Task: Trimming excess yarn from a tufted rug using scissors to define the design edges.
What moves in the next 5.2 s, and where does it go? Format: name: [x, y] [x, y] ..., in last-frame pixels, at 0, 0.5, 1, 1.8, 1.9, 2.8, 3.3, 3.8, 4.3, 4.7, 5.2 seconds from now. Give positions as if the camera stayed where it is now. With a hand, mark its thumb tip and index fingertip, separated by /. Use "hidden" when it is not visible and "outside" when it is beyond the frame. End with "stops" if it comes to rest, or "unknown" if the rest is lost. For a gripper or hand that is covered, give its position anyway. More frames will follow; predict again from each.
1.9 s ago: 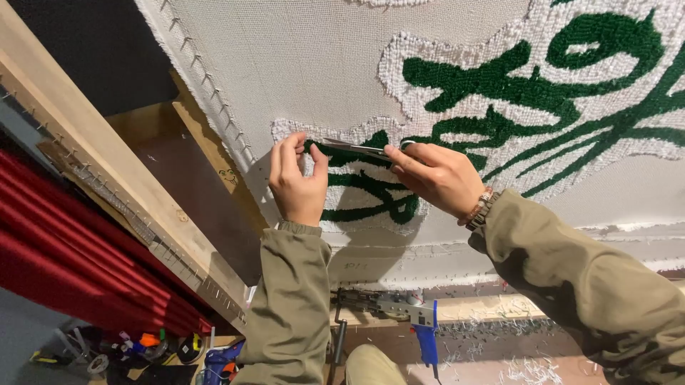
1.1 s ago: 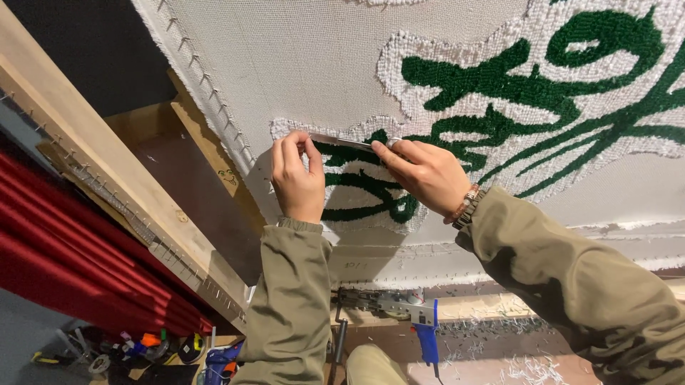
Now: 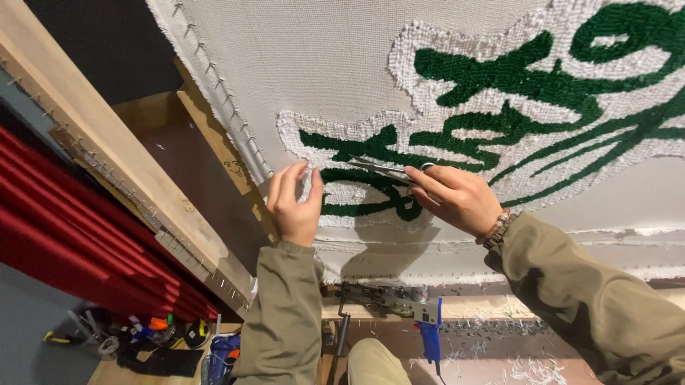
metal scissors: [396, 169] [372, 156] [367, 153] [373, 150] [373, 151] [386, 163] [406, 183] [394, 179] [392, 179] [405, 185] [401, 181]
left hand: [316, 170]/[309, 163] [318, 147]/[318, 145] [318, 148]/[319, 148] [320, 144]/[319, 142] [320, 143]/[320, 141] [312, 163]/[314, 168] [343, 181]/[342, 177] [343, 173]/[344, 170] [342, 175]/[343, 174] [346, 185]/[343, 179] [349, 179]/[351, 175]
right hand: [419, 189]/[409, 172] [401, 170]/[391, 159] [398, 170]/[386, 158] [401, 167]/[391, 155] [401, 167]/[390, 154] [411, 178]/[401, 164] [433, 197]/[423, 185] [422, 191]/[416, 183] [424, 189]/[413, 182] [433, 199]/[423, 188] [428, 194]/[419, 185]

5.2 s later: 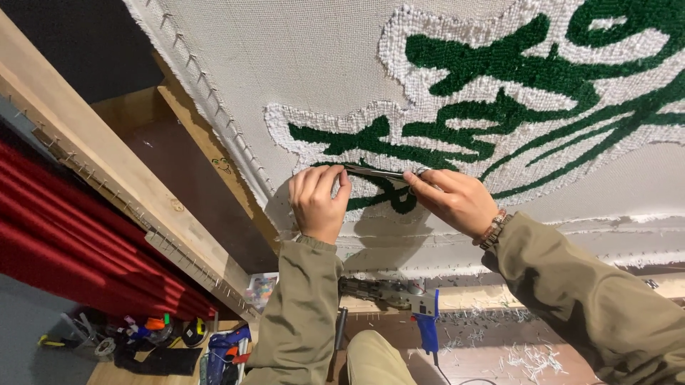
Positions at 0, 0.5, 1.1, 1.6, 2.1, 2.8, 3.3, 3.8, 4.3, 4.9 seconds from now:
metal scissors: [393, 174] [395, 176] [390, 177] [385, 175] [401, 179] [402, 194] [398, 193] [414, 193] [395, 196] [397, 196]
left hand: [340, 174]/[342, 170] [340, 177]/[341, 174] [336, 181]/[334, 175] [335, 175]/[337, 172] [341, 189]/[340, 195] [352, 195]/[352, 192] [351, 195]/[354, 193] [355, 196]/[353, 192] [348, 198]/[350, 195] [347, 199]/[344, 196]
right hand: [421, 188]/[412, 179] [422, 190]/[412, 180] [418, 191]/[407, 180] [413, 187]/[403, 177] [430, 193]/[418, 181] [431, 202]/[420, 193] [428, 202]/[417, 194] [441, 203]/[432, 193] [422, 205]/[412, 196] [424, 207]/[413, 196]

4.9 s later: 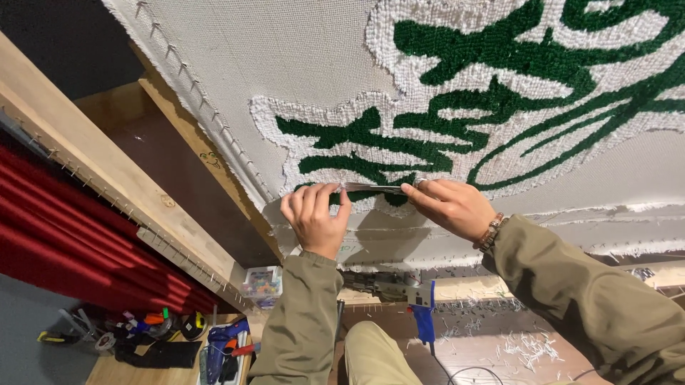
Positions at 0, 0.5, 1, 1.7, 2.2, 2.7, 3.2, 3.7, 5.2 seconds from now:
metal scissors: [391, 188] [385, 187] [390, 192] [384, 189] [409, 207] [414, 213] [400, 224] [381, 211] [380, 213]
left hand: [340, 192]/[336, 189] [338, 188]/[339, 186] [337, 200]/[334, 201] [336, 190]/[338, 189] [339, 222]/[340, 217] [340, 228]/[335, 224] [338, 226]/[332, 220] [337, 219]/[337, 216] [339, 221]/[338, 218]
right hand: [419, 199]/[407, 188] [414, 198]/[402, 187] [417, 203]/[405, 191] [415, 200]/[402, 191] [435, 217]/[423, 205] [439, 225]/[428, 213] [422, 235]/[410, 224] [408, 223]/[397, 214] [405, 224]/[395, 217]

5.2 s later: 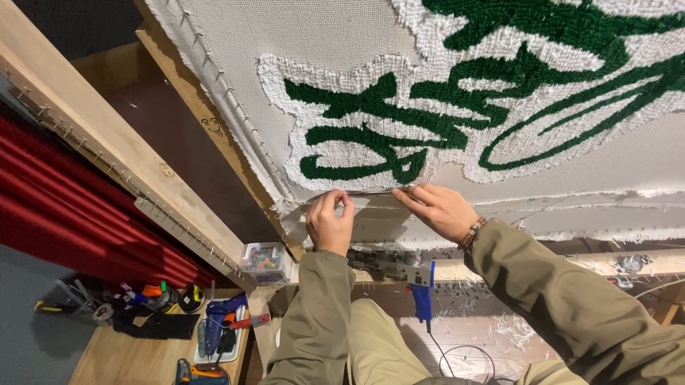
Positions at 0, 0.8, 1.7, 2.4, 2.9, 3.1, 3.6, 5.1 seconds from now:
metal scissors: [385, 191] [421, 197] [462, 207] [457, 202] [458, 203] [463, 194] [469, 182] [468, 173]
left hand: [343, 198]/[343, 196] [370, 231]/[370, 231] [387, 220]/[383, 220] [409, 204]/[402, 200] [383, 187]/[375, 182] [407, 188]/[403, 184] [420, 175]/[419, 171] [420, 169]/[420, 167]
right hand: [411, 204]/[401, 196] [441, 210]/[430, 199] [486, 221]/[477, 210] [483, 217]/[474, 206] [480, 217]/[470, 205] [488, 211]/[480, 199] [496, 196]/[488, 187] [495, 184]/[485, 175]

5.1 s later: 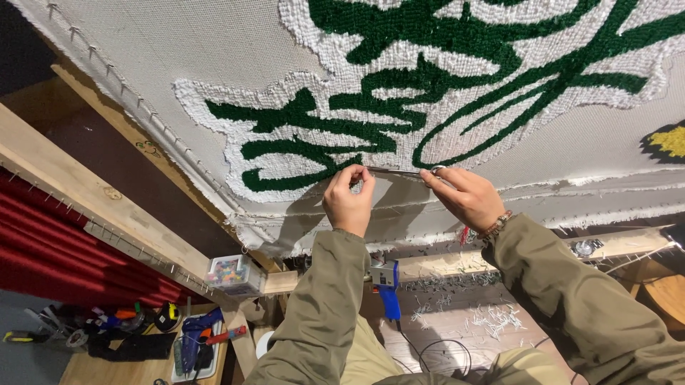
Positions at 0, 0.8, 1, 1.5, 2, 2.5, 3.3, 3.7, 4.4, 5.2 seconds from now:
left hand: [365, 174]/[363, 172] [363, 175]/[362, 172] [363, 174]/[362, 172] [360, 176]/[359, 175] [364, 172]/[363, 171] [370, 174]/[363, 172] [369, 174]/[368, 174] [368, 180]/[367, 182] [369, 162]/[369, 158] [368, 161]/[367, 160]
right hand: [436, 184]/[427, 176] [440, 186]/[429, 177] [436, 185]/[426, 177] [438, 186]/[427, 181] [435, 183]/[426, 175] [446, 189]/[440, 179] [443, 182]/[432, 173] [440, 179]/[428, 172] [445, 183]/[435, 171] [440, 175]/[425, 167]

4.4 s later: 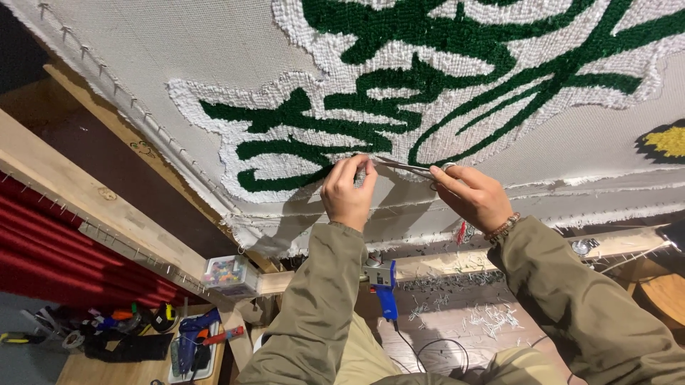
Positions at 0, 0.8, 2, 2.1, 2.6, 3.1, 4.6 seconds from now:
right hand: [443, 184]/[433, 172] [439, 176]/[423, 169] [443, 171]/[431, 163] [442, 172]/[431, 163] [444, 175]/[433, 167] [455, 174]/[444, 164] [453, 171]/[439, 164]

